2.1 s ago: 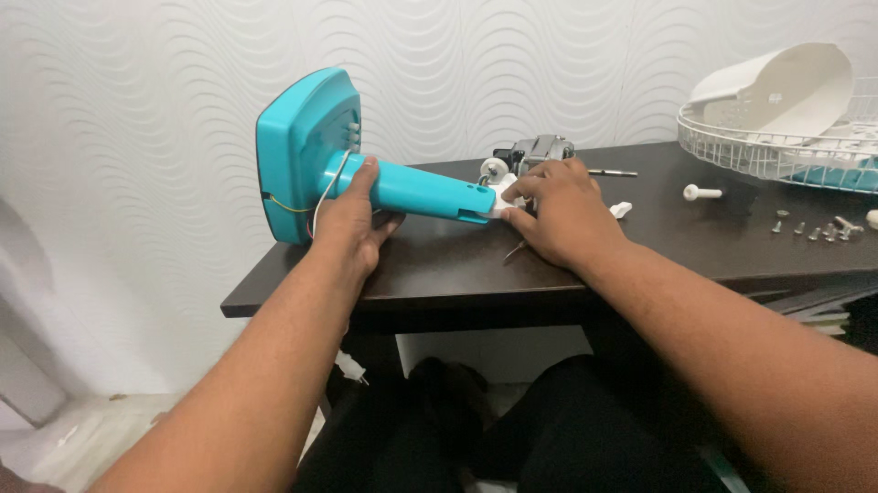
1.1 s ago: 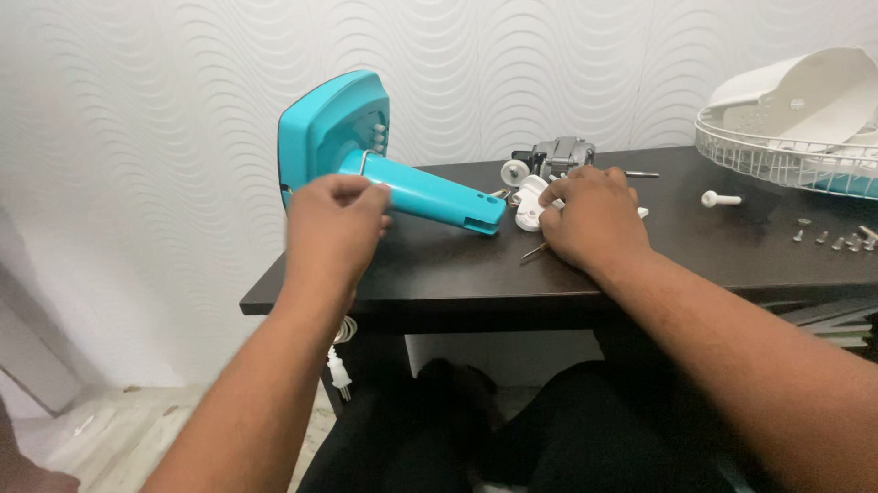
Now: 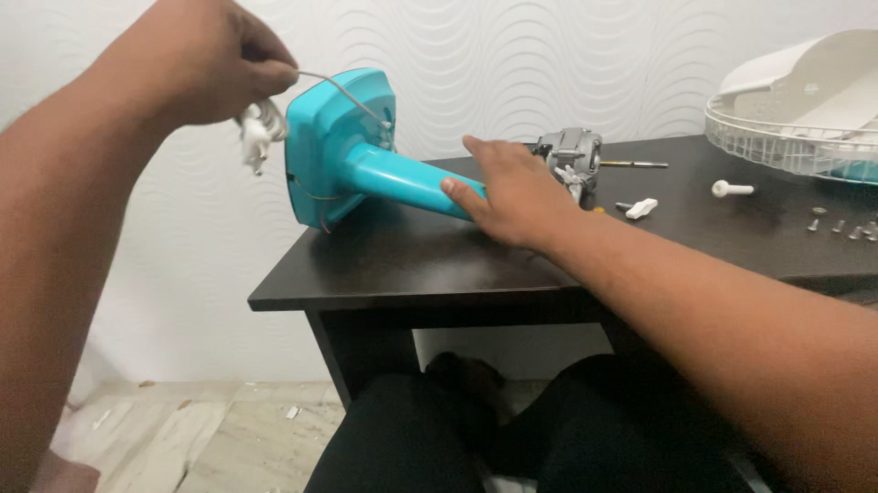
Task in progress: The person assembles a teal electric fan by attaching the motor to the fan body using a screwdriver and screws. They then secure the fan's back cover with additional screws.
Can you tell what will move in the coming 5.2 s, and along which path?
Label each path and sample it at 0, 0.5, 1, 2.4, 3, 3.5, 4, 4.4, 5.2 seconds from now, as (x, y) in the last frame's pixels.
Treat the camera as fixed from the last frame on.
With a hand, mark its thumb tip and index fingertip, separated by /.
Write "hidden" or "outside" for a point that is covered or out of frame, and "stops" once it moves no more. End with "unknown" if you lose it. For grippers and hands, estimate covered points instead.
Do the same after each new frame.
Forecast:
teal fan base with black bottom cover: (364, 159) (337, 156) (327, 173) (459, 134) (464, 119) (467, 120) (467, 125) (492, 117) (495, 125)
yellow screwdriver: (598, 211) (598, 211) (598, 211) (598, 211) (572, 219) (575, 222) (615, 228) (595, 236) (615, 239)
white power cord with plug: (258, 133) (282, 45) (224, 20) (350, 273) (386, 250) (423, 267) stops
fan motor with white bracket: (568, 156) (568, 156) (568, 156) (587, 147) (594, 160) stops
left hand: (290, 71)/(278, 63) (294, 25)/(284, 22) (203, 37)/(194, 51) (399, 166)/(401, 185) (408, 141)/(405, 168) (365, 131)/(348, 150) (420, 170)/(385, 176) (454, 172)/(424, 150) (481, 197)/(458, 185)
right hand: (451, 187)/(470, 151) (442, 226)/(446, 164) (456, 228)/(446, 165) (502, 180)/(498, 167) (582, 218)/(565, 201) (594, 210)/(598, 218) (629, 211)/(607, 214) (607, 238)/(601, 231) (631, 240)/(621, 236)

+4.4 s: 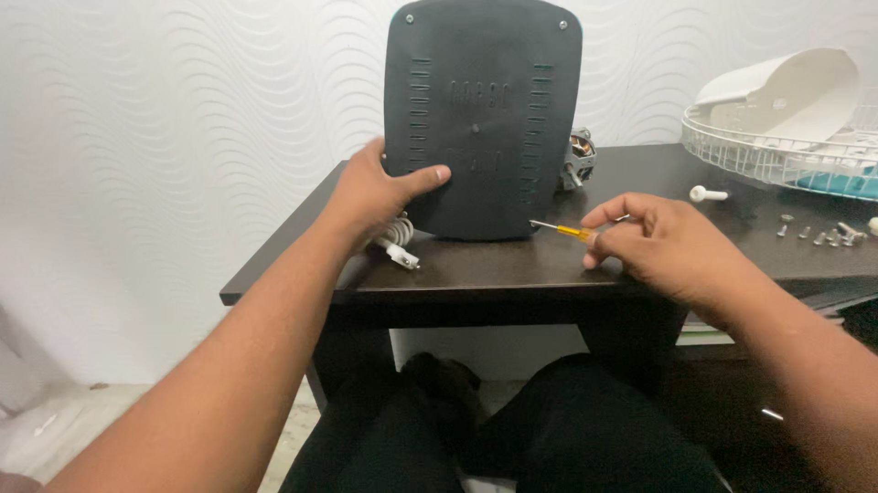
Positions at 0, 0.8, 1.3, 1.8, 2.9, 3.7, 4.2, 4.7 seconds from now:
yellow screwdriver: (579, 234) (597, 239) (592, 238) (595, 243) (586, 239) (576, 223) stops
small silver screw: (534, 226) (534, 226) (534, 226) (556, 217) stops
left hand: (442, 173)/(411, 151) (468, 198)/(445, 187) (474, 199)/(449, 190) (474, 199)/(448, 191) (476, 204)/(440, 194) (478, 202)/(449, 189) (477, 203)/(447, 197) (475, 206)/(443, 193)
right hand: (591, 239)/(585, 233) (613, 241)/(604, 237) (605, 233)/(590, 239) (609, 233)/(591, 238) (596, 224)/(583, 237) (589, 227)/(585, 231) (602, 210)/(596, 234) (583, 218)/(587, 221)

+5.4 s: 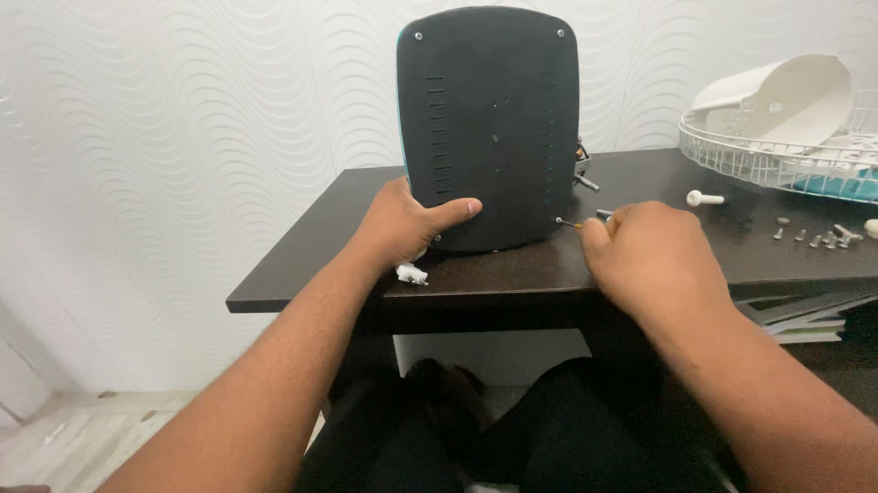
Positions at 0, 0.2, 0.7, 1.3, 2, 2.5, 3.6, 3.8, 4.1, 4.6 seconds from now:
yellow screwdriver: (578, 226) (574, 224) (573, 222) (581, 222) (608, 226) (599, 227) (601, 229) (607, 230) (604, 229) (627, 215)
right hand: (591, 225)/(609, 244) (580, 228)/(596, 227) (583, 220)/(601, 237) (591, 210)/(606, 235) (588, 225)/(601, 220) (582, 231)/(596, 223) (593, 223)/(607, 230) (582, 226)/(592, 214) (589, 232)/(592, 219) (614, 223)/(621, 207)

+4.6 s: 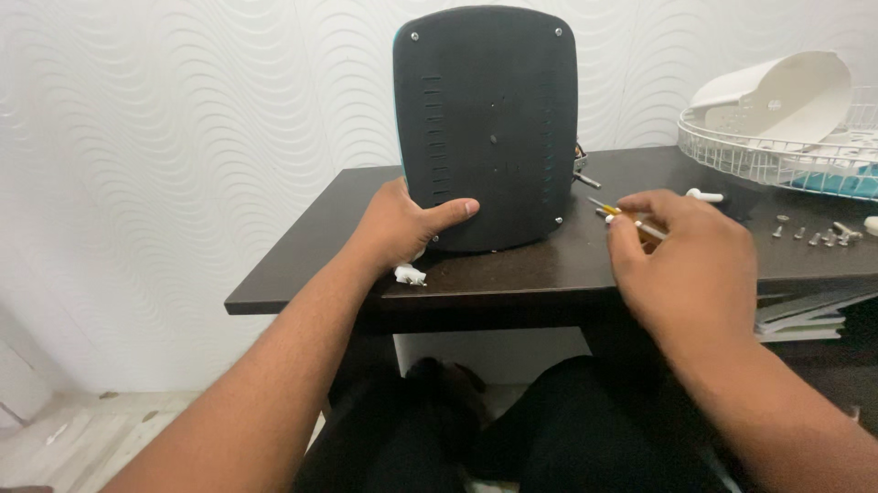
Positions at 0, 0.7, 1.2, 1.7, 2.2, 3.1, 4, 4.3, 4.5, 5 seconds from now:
yellow screwdriver: (626, 219) (580, 236) (580, 235) (580, 234) (581, 232) (581, 232) (581, 232) (581, 232) (581, 232) (583, 241)
small silver screw: (558, 220) (558, 220) (553, 225) (555, 223) (555, 223) hidden (810, 208) (797, 230) stops
left hand: (474, 211)/(445, 201) (474, 212)/(449, 195) (475, 211)/(448, 197) (473, 211)/(448, 199) (472, 210)/(448, 199) (473, 211)/(450, 200) (471, 206)/(451, 197) (473, 206)/(450, 194) (472, 205)/(450, 193) (459, 176)/(449, 192)
right hand: (613, 227)/(620, 210) (551, 243)/(579, 230) (556, 231)/(571, 234) (557, 231)/(573, 232) (557, 233)/(570, 225) (570, 222)/(577, 216) (813, 216)/(816, 217) (802, 224)/(810, 225) (799, 208)/(811, 210) (582, 228)/(617, 224)

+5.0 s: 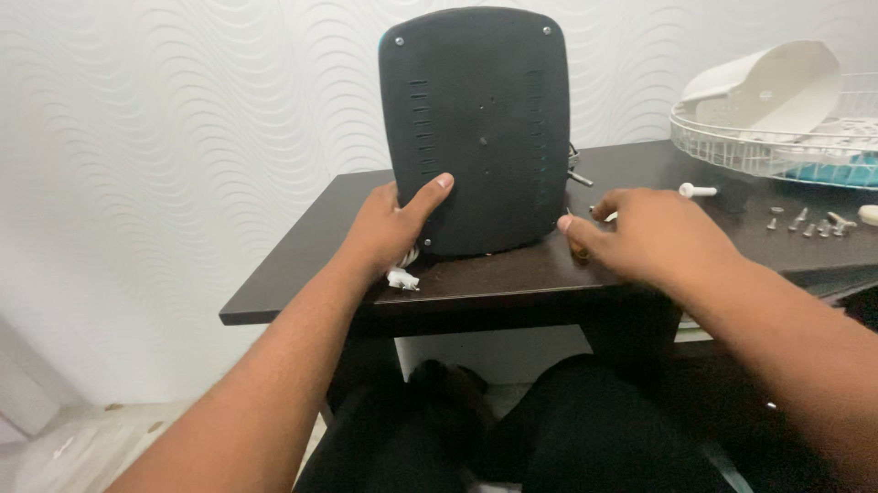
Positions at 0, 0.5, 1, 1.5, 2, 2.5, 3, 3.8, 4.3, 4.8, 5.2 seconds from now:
yellow screwdriver: (575, 240) (512, 278) (446, 262) (458, 280) (459, 281) (453, 266) (435, 260) (429, 259) stops
left hand: (448, 179)/(440, 195) (450, 187)/(433, 214) (454, 191)/(435, 215) (454, 189)/(439, 215) stops
right hand: (573, 227)/(609, 221) (531, 262)/(548, 295) (459, 264)/(461, 275) (464, 253)/(440, 277) (472, 264)/(441, 277) (461, 253)/(450, 267) (451, 268)/(456, 273) (439, 262)/(464, 277) (432, 282)/(449, 279) (437, 282)/(437, 282) (432, 258)/(448, 260)

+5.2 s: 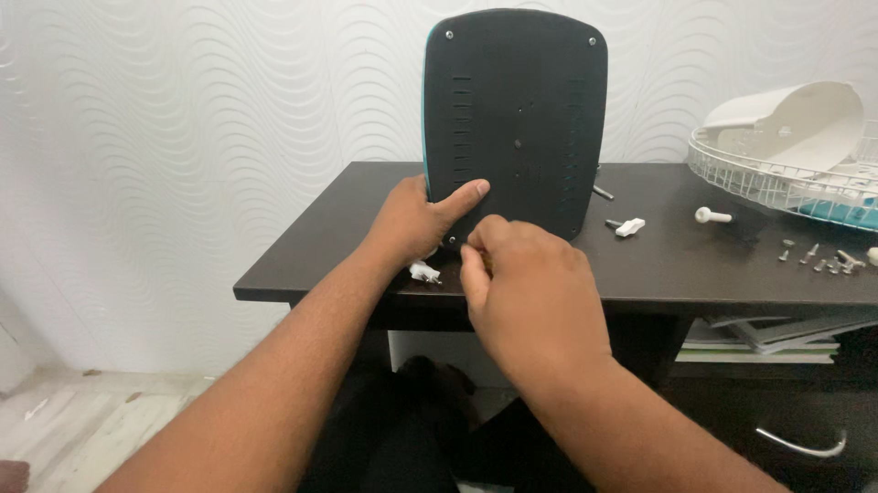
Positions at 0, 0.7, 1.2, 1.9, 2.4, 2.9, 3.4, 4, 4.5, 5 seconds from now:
yellow screwdriver: (464, 245) (488, 265) (493, 260) (454, 237) (453, 235) (453, 236) (452, 240) (459, 235) (456, 238) (456, 242)
left hand: (485, 187)/(468, 203) (486, 188)/(471, 200) (485, 187)/(467, 202) (469, 169)/(454, 218) (469, 170)/(450, 217) (469, 170)/(456, 217) (470, 172)/(454, 216) stops
right hand: (466, 248)/(480, 252) (462, 260)/(489, 248) (483, 255)/(497, 258) (450, 247)/(467, 250) (456, 249)/(468, 245) (456, 253)/(468, 240) (456, 256)/(470, 245) stops

